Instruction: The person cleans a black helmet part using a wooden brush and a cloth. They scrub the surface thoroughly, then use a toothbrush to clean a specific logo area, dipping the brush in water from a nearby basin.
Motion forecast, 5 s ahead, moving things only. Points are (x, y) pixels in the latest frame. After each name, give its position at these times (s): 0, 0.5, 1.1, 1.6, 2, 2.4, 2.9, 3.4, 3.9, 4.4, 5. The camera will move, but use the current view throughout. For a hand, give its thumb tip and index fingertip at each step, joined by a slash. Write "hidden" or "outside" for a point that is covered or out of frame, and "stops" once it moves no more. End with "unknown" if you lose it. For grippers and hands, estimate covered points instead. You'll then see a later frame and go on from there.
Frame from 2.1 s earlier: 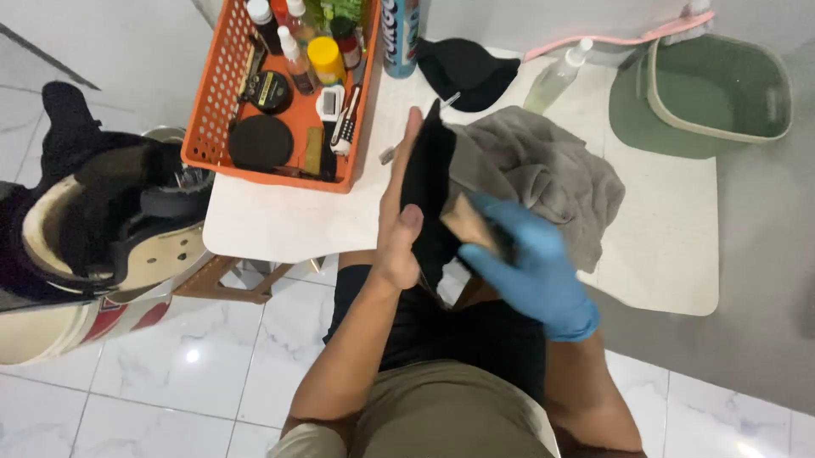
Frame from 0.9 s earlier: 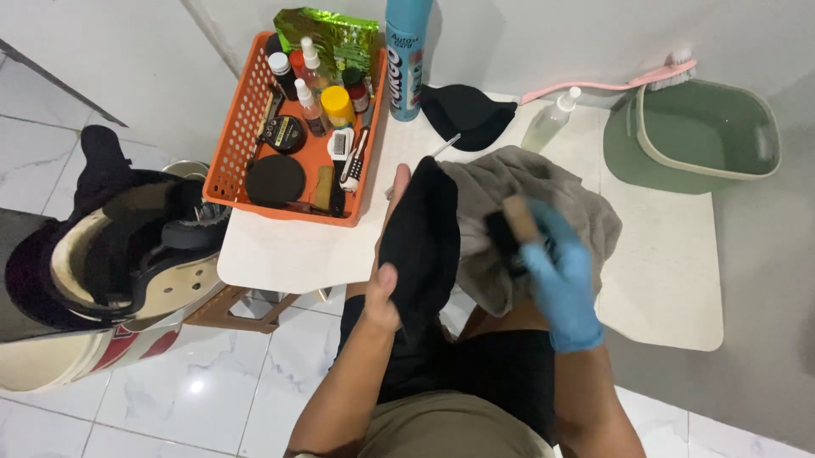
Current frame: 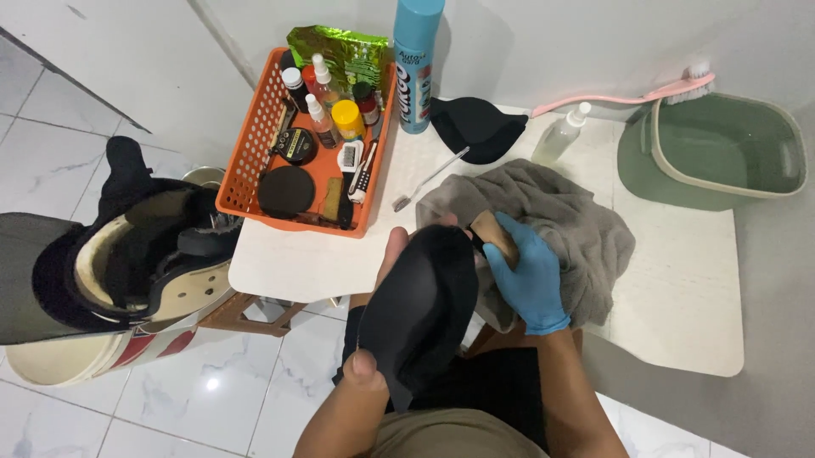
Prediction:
black helmet cheek pad: hidden hidden (418, 297) (432, 292) (397, 280) (416, 322) (418, 319) (393, 308) (398, 295) (398, 298) (495, 303)
wooden brush with black bristles: (492, 237) (502, 231) (525, 227) stops
right hand: (478, 245)/(503, 217) (494, 242)/(517, 211) (524, 251)/(547, 224) (417, 368)/(446, 246) (478, 334)/(478, 313) (443, 399)/(423, 334) (466, 390)/(450, 337) (437, 416)/(416, 352) (410, 441)/(407, 360) (391, 447)/(401, 336) (430, 450)/(420, 287)

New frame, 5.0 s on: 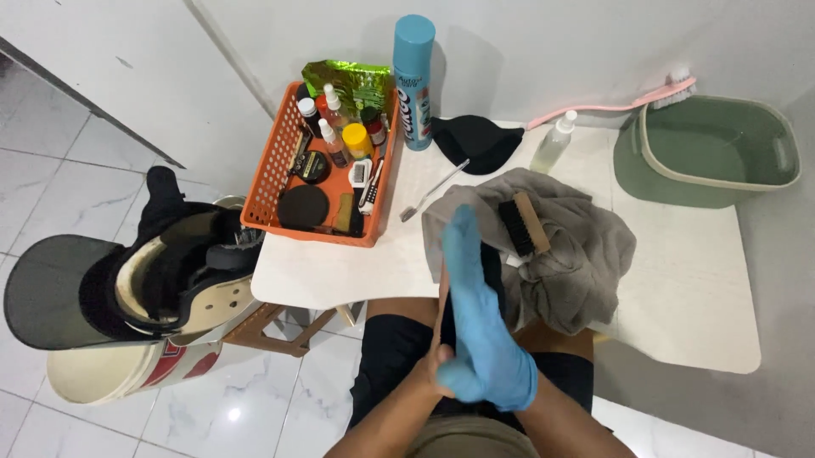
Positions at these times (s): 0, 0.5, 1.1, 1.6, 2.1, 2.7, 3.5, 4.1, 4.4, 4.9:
black helmet cheek pad: (484, 280) (418, 288) (471, 321) (476, 326) (470, 324) (465, 331) (483, 281) (448, 305) (460, 308) (464, 309)
left hand: (448, 342)/(453, 230) (416, 340)/(425, 256) (450, 318)/(455, 278) (455, 309)/(457, 287) (450, 306)/(451, 286) (414, 284)/(447, 306) (424, 313)/(426, 290) (401, 286)/(419, 272) (418, 284)/(428, 248) (436, 285)/(434, 259)
right hand: (427, 405)/(420, 272) (452, 373)/(433, 313) (489, 309)/(491, 269) (495, 295)/(479, 282) (488, 311)/(481, 282) (483, 311)/(475, 289) (556, 295)/(558, 270) (481, 314)/(483, 303) (500, 292)/(493, 293) (494, 300)/(488, 287)

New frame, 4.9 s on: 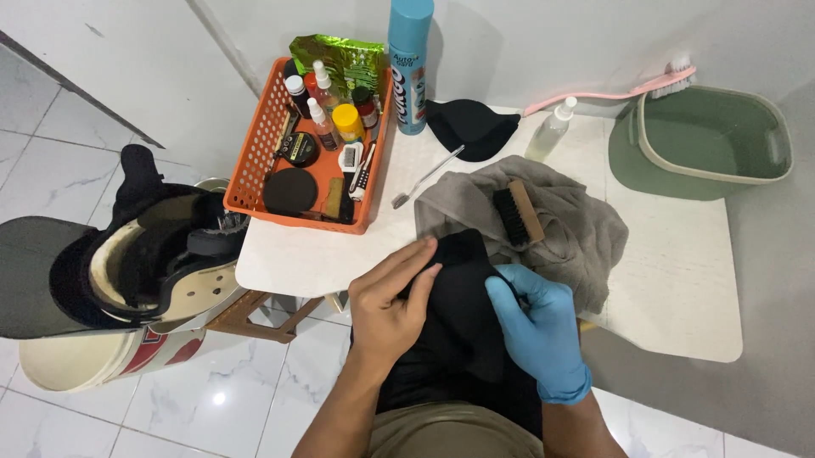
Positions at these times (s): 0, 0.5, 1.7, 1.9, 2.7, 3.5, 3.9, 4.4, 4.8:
black helmet cheek pad: (463, 295) (465, 305) (460, 279) (447, 276) (422, 240) (465, 255) (460, 258) (460, 266) (464, 266)
left hand: (435, 271)/(434, 244) (446, 282)/(450, 256) (372, 272)/(424, 247) (385, 282)/(419, 242) (344, 282)/(376, 238) (439, 319)/(426, 263) (443, 312)/(433, 276) (442, 315)/(431, 284) (444, 316)/(438, 280)
right hand: (494, 286)/(488, 272) (477, 298)/(489, 292) (491, 307)/(472, 305) (484, 335)/(458, 283) (477, 311)/(479, 280) (490, 305)/(499, 264) (486, 308)/(493, 268) (484, 323)/(490, 289) (488, 316)/(495, 279)

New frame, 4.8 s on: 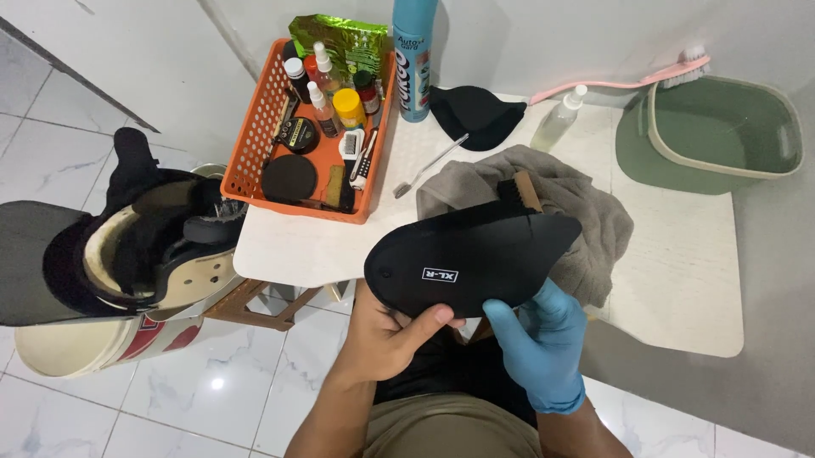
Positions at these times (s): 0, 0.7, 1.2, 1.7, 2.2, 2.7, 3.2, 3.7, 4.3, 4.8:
black helmet cheek pad: (469, 261) (468, 257) (473, 252) (482, 249) (427, 261) (445, 229) (445, 211) (441, 208) (445, 208) (442, 216)
wooden brush with black bristles: (521, 192) (521, 192) (521, 192) (521, 192) (521, 192) (522, 204) (540, 206) (499, 208) (467, 213) (477, 200)
left hand: (448, 313)/(442, 276) (440, 306)/(428, 274) (444, 305)/(435, 265) (385, 265)/(399, 219) (380, 263)/(406, 228) (410, 228)/(416, 209) (407, 203)/(421, 188) (409, 200)/(427, 187) (405, 206)/(423, 196) (401, 208)/(412, 199)
right hand: (492, 312)/(501, 274) (489, 306)/(496, 279) (493, 306)/(504, 272) (500, 305)/(517, 271) (482, 298)/(452, 280) (513, 213)/(532, 195) (524, 230)/(549, 210) (490, 218)/(489, 188) (457, 239)/(463, 215) (483, 234)/(482, 208)

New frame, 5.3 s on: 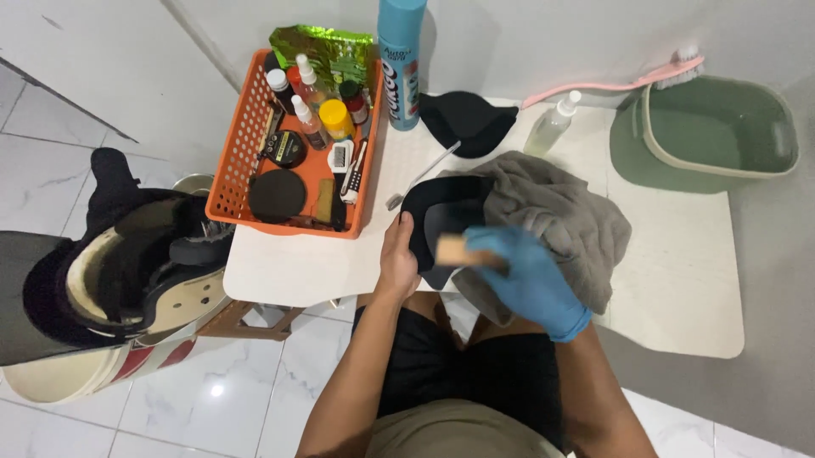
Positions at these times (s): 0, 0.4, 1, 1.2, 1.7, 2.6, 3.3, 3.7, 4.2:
wooden brush with black bristles: (469, 253) (473, 248) (456, 258) (462, 251) (450, 250) (469, 263) (455, 268) (463, 264) (519, 185)
left hand: (400, 223)/(405, 213) (397, 218)/(415, 207) (393, 225)/(410, 221) (396, 221)/(412, 216) (388, 222)/(412, 215) (394, 227)/(402, 220) (391, 220)/(396, 215) (389, 224)/(408, 212) (409, 220)/(433, 207)
right hand: (465, 261)/(467, 242) (475, 262)/(471, 238) (449, 275)/(453, 254) (453, 256)/(449, 243) (442, 258)/(455, 232) (461, 281)/(461, 249) (452, 286)/(452, 248) (458, 280)/(464, 251) (507, 199)/(535, 166)

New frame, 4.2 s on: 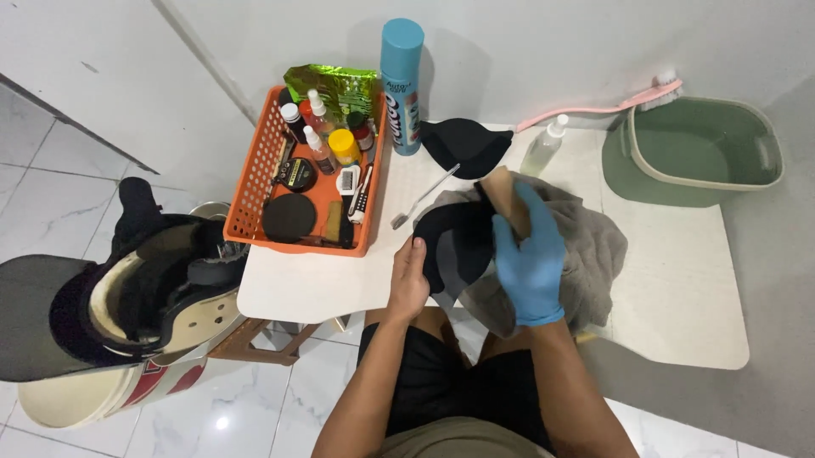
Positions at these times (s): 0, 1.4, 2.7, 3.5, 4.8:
black helmet cheek pad: (455, 248) (436, 242) (429, 226) (423, 220) (432, 217)
wooden brush with black bristles: (502, 201) (463, 284) (454, 265) (487, 227) (476, 237)
left hand: (409, 242)/(433, 230) (390, 247)/(415, 236) (410, 250)/(420, 233) (418, 243)/(416, 213) (426, 254)/(437, 238)
right hand: (497, 218)/(520, 187) (465, 303)/(456, 263) (450, 283)/(456, 251) (485, 246)/(498, 217) (478, 258)/(487, 223)

